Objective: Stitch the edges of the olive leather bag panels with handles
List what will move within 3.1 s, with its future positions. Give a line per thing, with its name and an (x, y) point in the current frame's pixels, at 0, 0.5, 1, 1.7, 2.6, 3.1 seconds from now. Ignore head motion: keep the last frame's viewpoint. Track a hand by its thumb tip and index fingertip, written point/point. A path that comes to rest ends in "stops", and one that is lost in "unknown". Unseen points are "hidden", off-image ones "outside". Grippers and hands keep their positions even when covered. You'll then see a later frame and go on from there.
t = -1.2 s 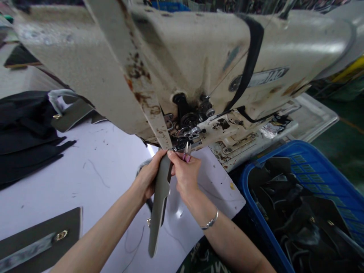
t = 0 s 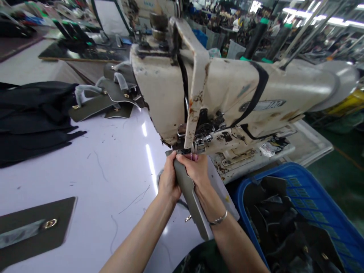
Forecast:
olive leather bag panel with handle: (189, 193) (191, 190) (188, 183) (181, 189) (181, 188) (184, 185)
pink thread snips: (193, 155) (196, 154) (195, 153) (197, 160) (197, 163) (202, 159)
left hand: (178, 153)/(187, 155) (177, 151)/(183, 154) (175, 149)/(175, 149) (165, 186)/(161, 175) (178, 174)/(174, 171) (177, 161)/(179, 161)
right hand: (178, 155)/(180, 161) (178, 159)/(180, 163) (178, 157)/(180, 161) (179, 164)/(180, 166) (185, 167)/(186, 172) (185, 167)/(187, 171)

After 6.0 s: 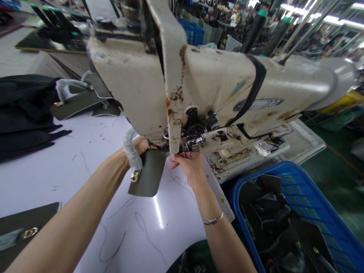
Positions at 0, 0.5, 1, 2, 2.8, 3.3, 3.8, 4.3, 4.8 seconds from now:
olive leather bag panel with handle: (148, 168) (148, 168) (150, 171) (160, 171) (162, 171) (163, 171) (163, 166) (161, 160) (163, 161)
pink thread snips: (185, 154) (186, 154) (184, 158) (184, 159) (184, 158) (181, 161) (190, 150) (190, 149) (189, 152)
right hand: (170, 155)/(171, 156) (170, 155)/(172, 155) (170, 155)/(169, 163) (166, 157)/(169, 160) (166, 156)/(169, 154) (170, 160)/(173, 169) (183, 153)/(192, 158) (178, 156)/(183, 160) (176, 157)/(180, 161)

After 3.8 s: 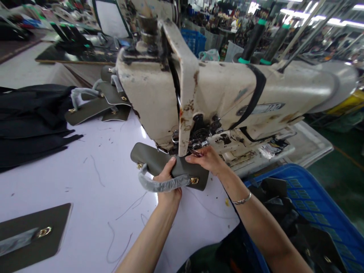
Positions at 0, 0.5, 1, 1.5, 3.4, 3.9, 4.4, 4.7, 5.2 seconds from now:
olive leather bag panel with handle: (169, 168) (166, 162) (168, 163) (168, 168) (159, 160) (154, 154) (151, 153) (141, 148) (131, 152)
pink thread snips: (195, 152) (194, 152) (193, 155) (192, 163) (191, 166) (184, 164) (182, 165) (181, 166) (180, 169)
left hand: (174, 158)/(170, 157) (175, 155)/(171, 155) (175, 154)/(170, 151) (170, 152)/(169, 147) (160, 135)/(163, 132) (156, 128)/(161, 126) unknown
right hand: (187, 155)/(196, 160) (183, 159)/(187, 162) (181, 160)/(184, 164) (179, 166)/(189, 172) (175, 161)/(173, 173) (170, 157)/(167, 168) (169, 156)/(165, 169) (169, 157)/(164, 173) (169, 162)/(170, 181)

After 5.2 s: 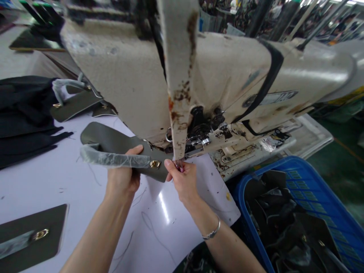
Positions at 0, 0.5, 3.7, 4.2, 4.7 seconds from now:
olive leather bag panel with handle: (124, 151) (142, 175) (135, 174) (130, 184) (168, 206)
pink thread snips: (180, 167) (188, 158) (181, 160) (180, 161) (185, 158)
left hand: (143, 146)/(138, 144) (153, 172)/(156, 177) unknown
right hand: (167, 160)/(169, 180) (174, 160)/(183, 166) (168, 152)/(167, 168) (169, 152)/(166, 166) (173, 155)/(175, 168)

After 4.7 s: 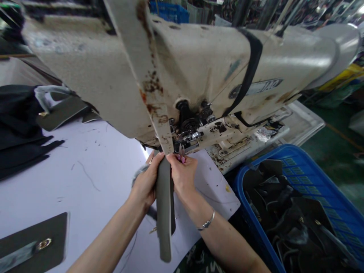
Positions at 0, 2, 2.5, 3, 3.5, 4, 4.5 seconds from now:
olive leather bag panel with handle: (164, 201) (156, 188) (91, 164) (109, 152) (109, 152) (109, 152) hidden
olive leather bag panel with handle: (28, 249) (28, 249) (28, 249) outside (136, 214) (138, 187) (136, 154)
pink thread snips: (181, 155) hidden hidden (239, 162) (154, 180) (164, 165) (186, 162)
left hand: (165, 154)/(165, 154) (161, 148)/(153, 143) (150, 144)/(155, 144) (46, 249)/(33, 256) (134, 220)/(139, 219) (134, 177)/(138, 171) (139, 146)/(135, 142)

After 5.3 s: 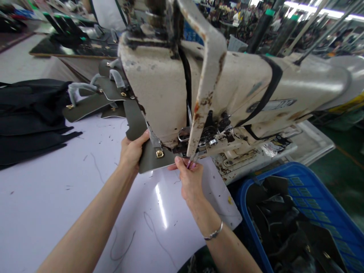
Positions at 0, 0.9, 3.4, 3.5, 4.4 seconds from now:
olive leather bag panel with handle: (149, 146) (146, 141) (125, 187) (148, 176) (133, 191)
pink thread snips: (192, 163) hidden (193, 162) (193, 163) (162, 164)

